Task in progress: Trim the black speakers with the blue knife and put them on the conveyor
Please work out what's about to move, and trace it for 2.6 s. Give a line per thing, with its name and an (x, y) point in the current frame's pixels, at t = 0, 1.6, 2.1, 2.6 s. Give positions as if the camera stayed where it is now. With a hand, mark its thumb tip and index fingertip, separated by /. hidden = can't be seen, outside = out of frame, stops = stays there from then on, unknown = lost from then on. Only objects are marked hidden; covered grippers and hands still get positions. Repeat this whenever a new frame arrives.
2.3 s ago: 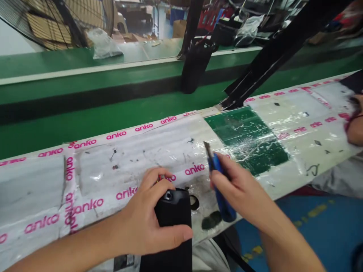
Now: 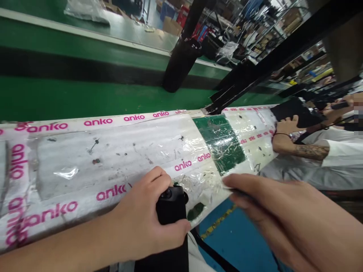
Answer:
blue utility knife: hidden (194, 212) (197, 209) (199, 206)
black speaker with strap: (167, 230) (170, 229) (172, 222) (173, 219)
left hand: (183, 220)/(167, 206) (190, 235)/(168, 199) (189, 236)/(166, 203) (182, 233)/(164, 206)

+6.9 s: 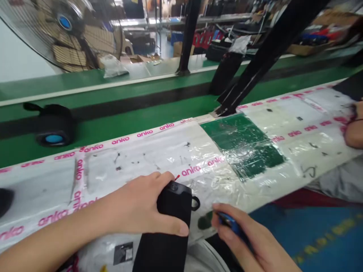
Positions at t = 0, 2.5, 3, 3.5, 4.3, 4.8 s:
blue utility knife: (231, 227) (206, 219) (206, 218) (205, 216) (223, 222) (232, 232)
black speaker with strap: (167, 230) (180, 211) (180, 211) (182, 212) (174, 219) (194, 228)
left hand: (190, 232)/(174, 188) (189, 234)/(181, 202) (193, 231)/(182, 201) (188, 229)/(182, 202) (172, 205)/(183, 182) (192, 231)/(188, 197)
right hand: (223, 225)/(213, 206) (227, 232)/(201, 205) unknown

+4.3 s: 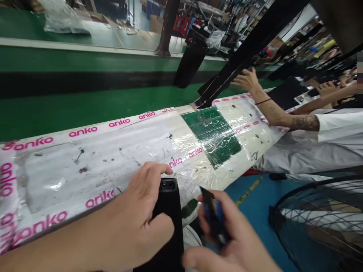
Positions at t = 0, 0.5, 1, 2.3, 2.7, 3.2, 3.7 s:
blue utility knife: (214, 217) (217, 220) (190, 216) (211, 222) (211, 219) (229, 215) (224, 200)
black speaker with strap: (166, 227) (184, 226) (155, 232) (165, 235) (177, 230) (193, 228) (198, 222)
left hand: (163, 211)/(172, 180) (184, 233)/(176, 195) (171, 252)/(158, 203) (172, 229)/(164, 184) (159, 235)/(166, 184) (200, 230)/(174, 186) (194, 239)/(182, 186)
right hand: (183, 241)/(196, 202) (208, 213)/(203, 199) (196, 224)/(183, 211) (187, 230)/(191, 204) (198, 215)/(193, 199) (216, 224)/(214, 206) (222, 210)/(216, 193)

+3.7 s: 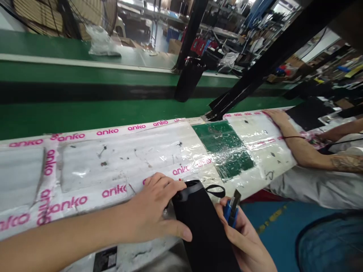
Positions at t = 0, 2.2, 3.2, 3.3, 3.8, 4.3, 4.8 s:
blue utility knife: (231, 212) (204, 200) (191, 210) (188, 208) (184, 206) (184, 203) (187, 207)
black speaker with strap: (203, 229) (134, 231) (175, 210) (175, 207) (169, 205) (167, 215) (165, 218)
left hand: (198, 241)/(189, 191) (140, 227)/(125, 185) (173, 208)/(183, 178) (173, 207)/(182, 178) (173, 229)/(180, 181) (175, 219)/(181, 184) (180, 222)/(181, 185)
right hand: (229, 220)/(223, 205) (208, 185)/(201, 182) (200, 213)/(188, 197) (200, 212)/(187, 195) (200, 218)/(186, 196) (196, 217)/(187, 206) (206, 216)/(189, 195)

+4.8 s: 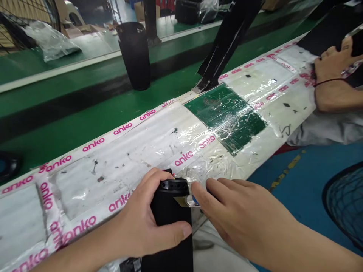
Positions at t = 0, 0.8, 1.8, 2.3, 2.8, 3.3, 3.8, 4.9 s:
blue utility knife: (194, 201) (197, 193) (207, 201) (205, 197) (204, 191) (201, 201) (201, 199) (200, 195)
black speaker with strap: (169, 227) (172, 226) (177, 231) (178, 222) (182, 233) (174, 230) (173, 222) (172, 215)
left hand: (188, 223)/(180, 183) (187, 219)/(182, 187) (197, 240)/(184, 190) (191, 235)/(184, 185) (192, 226)/(181, 195) (184, 240)/(180, 185) (186, 241)/(185, 188) (187, 233)/(182, 194)
right hand: (218, 204)/(193, 189) (208, 201)/(200, 201) (217, 201)/(202, 189) (227, 200)/(202, 191) (209, 195)/(210, 200) (208, 199)/(195, 193) (216, 195)/(198, 191) (214, 195)/(196, 192)

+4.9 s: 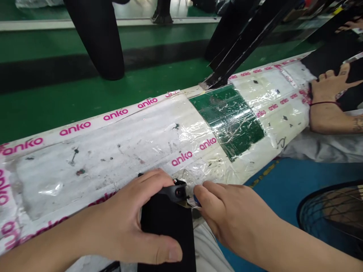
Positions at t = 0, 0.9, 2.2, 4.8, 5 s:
blue utility knife: (196, 202) (210, 206) hidden (225, 216) (203, 189)
black speaker with strap: (167, 228) (178, 241) (109, 218) hidden hidden
black speaker with strap: (98, 36) (98, 36) (98, 36) (160, 224) (165, 222)
left hand: (185, 254)/(181, 203) outside/(187, 184) (123, 188)/(92, 140) (182, 251)/(160, 177) (194, 251)/(173, 172)
right hand: (212, 203)/(193, 198) (188, 221)/(194, 204) unknown

